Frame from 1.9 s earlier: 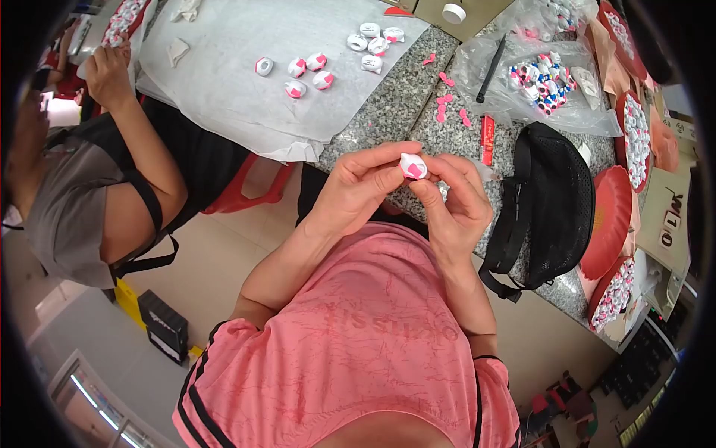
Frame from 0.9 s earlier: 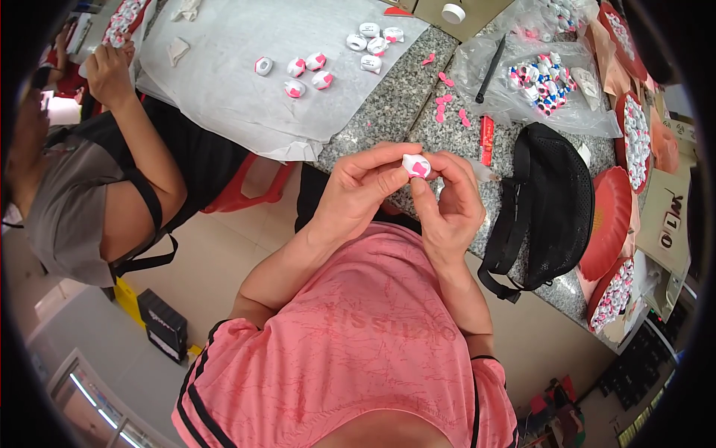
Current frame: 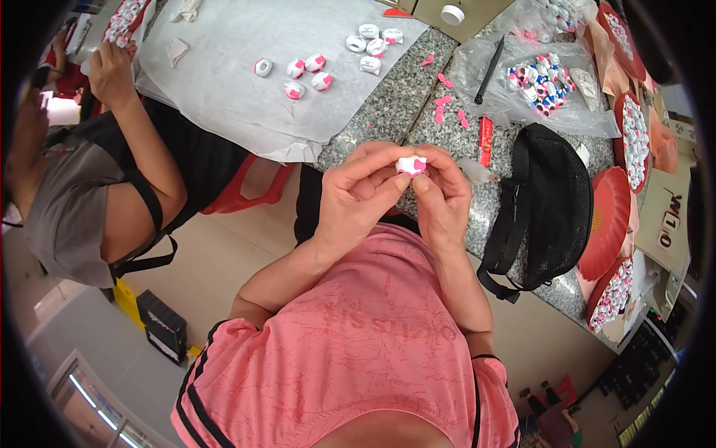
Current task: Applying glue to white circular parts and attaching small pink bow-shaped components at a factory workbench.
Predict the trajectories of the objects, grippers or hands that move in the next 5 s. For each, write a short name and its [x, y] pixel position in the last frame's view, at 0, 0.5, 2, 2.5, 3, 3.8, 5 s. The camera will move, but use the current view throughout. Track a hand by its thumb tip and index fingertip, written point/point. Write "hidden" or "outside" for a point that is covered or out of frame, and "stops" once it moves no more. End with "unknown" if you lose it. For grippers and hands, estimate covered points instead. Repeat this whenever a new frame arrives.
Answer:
white toy head with pink bow: [412, 166] [398, 172] [386, 163] [393, 181] [407, 199] [418, 171] [414, 172]
left hand: [405, 183]/[413, 151] [395, 187]/[404, 161] [376, 166]/[390, 151] [384, 192]/[397, 167] [395, 211]/[411, 186] [401, 182]/[417, 147] [401, 183]/[414, 150]
right hand: [414, 178]/[420, 152] [402, 184]/[406, 165] [385, 172]/[400, 149] [390, 192]/[404, 168] [407, 211]/[420, 191] [420, 188]/[430, 159] [413, 186]/[425, 159]

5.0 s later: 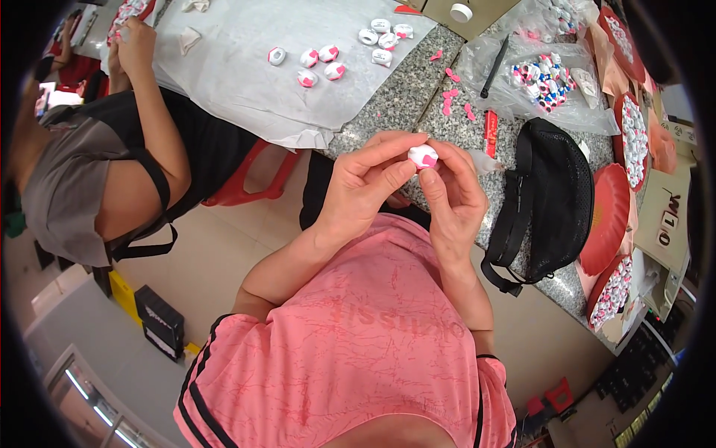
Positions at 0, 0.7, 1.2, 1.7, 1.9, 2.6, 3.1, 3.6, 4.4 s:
white toy head with pink bow: [423, 157] [421, 167] [423, 157] [427, 158] [432, 155] [427, 155] [427, 154] [426, 202] [383, 237]
left hand: [411, 167]/[423, 135] [402, 167]/[420, 138] [409, 164]/[430, 136] [409, 163]/[429, 132] [416, 165]/[433, 133] [416, 169]/[430, 134] [414, 166]/[429, 136] [418, 171]/[430, 154] [365, 240]/[370, 245]
right hand: [422, 171]/[433, 145] [416, 181]/[436, 158] [414, 175]/[438, 153] [419, 174]/[440, 151] [427, 171]/[442, 148] [425, 169]/[437, 144] [425, 169]/[438, 146] [447, 159]/[430, 153] [434, 271]/[427, 269]

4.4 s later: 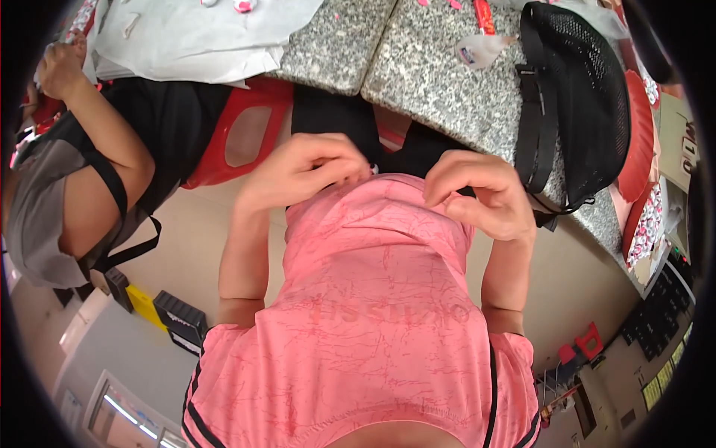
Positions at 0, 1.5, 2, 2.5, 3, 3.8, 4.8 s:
white toy head with pink bow: [373, 170] [361, 26] [362, 22] [358, 20] outside outside outside
left hand: [351, 179]/[360, 185] [365, 46]/outside [349, 36]/outside [350, 28]/outside outside [231, 7]/outside [234, 6]/outside
right hand: [449, 202]/[438, 202] [393, 28]/[367, 15] [384, 38]/[376, 17] [378, 39]/[375, 18] [374, 53]/[368, 39] [373, 66]/[368, 59] [377, 67]/[370, 60]

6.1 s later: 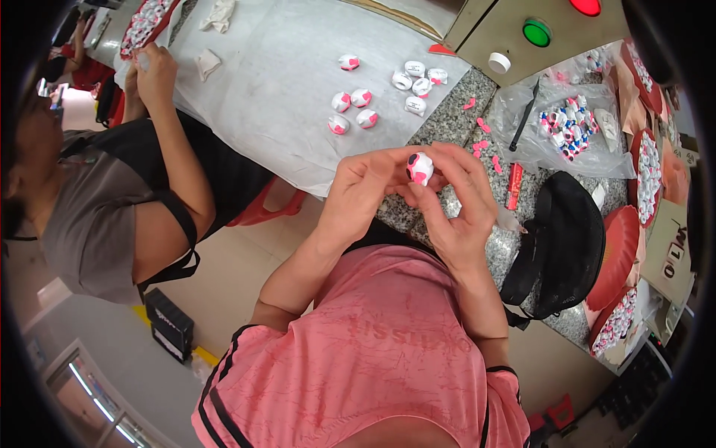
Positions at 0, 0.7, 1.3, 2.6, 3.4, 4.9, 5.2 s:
white toy head with pink bow: [420, 168] [421, 167] [419, 160] [353, 64] stops
white toy head with pink bow: [367, 119] [367, 119] [367, 119] [369, 118] [346, 92] stops
left hand: [407, 161]/[426, 148] [402, 157]/[423, 147] [405, 163]/[411, 143] [375, 121]/[366, 89] outside outside outside
right hand: [422, 183]/[434, 151] [425, 180]/[429, 148] [432, 170]/[423, 139] [423, 199]/[420, 180] [429, 200]/[425, 189] [424, 195]/[421, 185] [424, 195]/[421, 186]

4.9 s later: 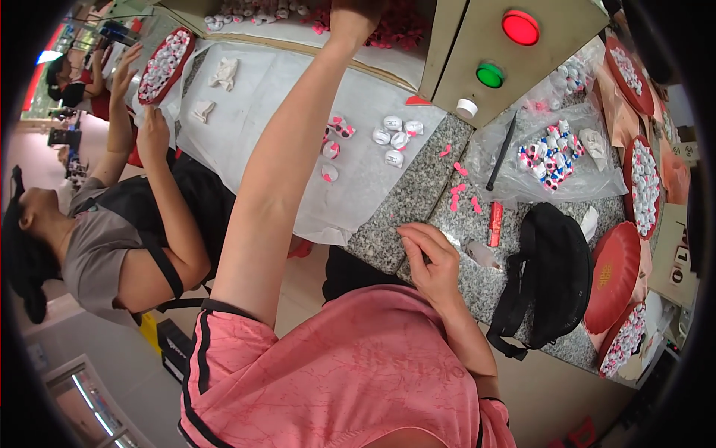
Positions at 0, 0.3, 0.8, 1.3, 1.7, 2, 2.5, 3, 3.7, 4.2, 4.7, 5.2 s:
white toy head with pink bow: [394, 158] [394, 158] [394, 158] [394, 158] [396, 154] [382, 193] [405, 240] [427, 251] [411, 249] stops
translucent glue bottle: [482, 254] [482, 254] [482, 254] [482, 254] [482, 254] [482, 254] [482, 254] [490, 280] [478, 298] [469, 301] stops
left hand: outside outside [382, 16]/[381, 14] [411, 230]/[416, 227] [395, 157]/[401, 144] [376, 193]/[380, 175] [399, 250]/[407, 224] [422, 260]/[431, 236] [407, 261]/[415, 232] [413, 263]/[416, 239] stops
right hand: [407, 237]/[403, 228] [407, 237]/[403, 229] [408, 238]/[404, 230] [423, 235]/[423, 222] [417, 216]/[417, 207] [409, 212]/[406, 204] [481, 275]/[507, 262] [477, 282]/[497, 259] [461, 306]/[480, 273] [446, 307]/[472, 277] unknown

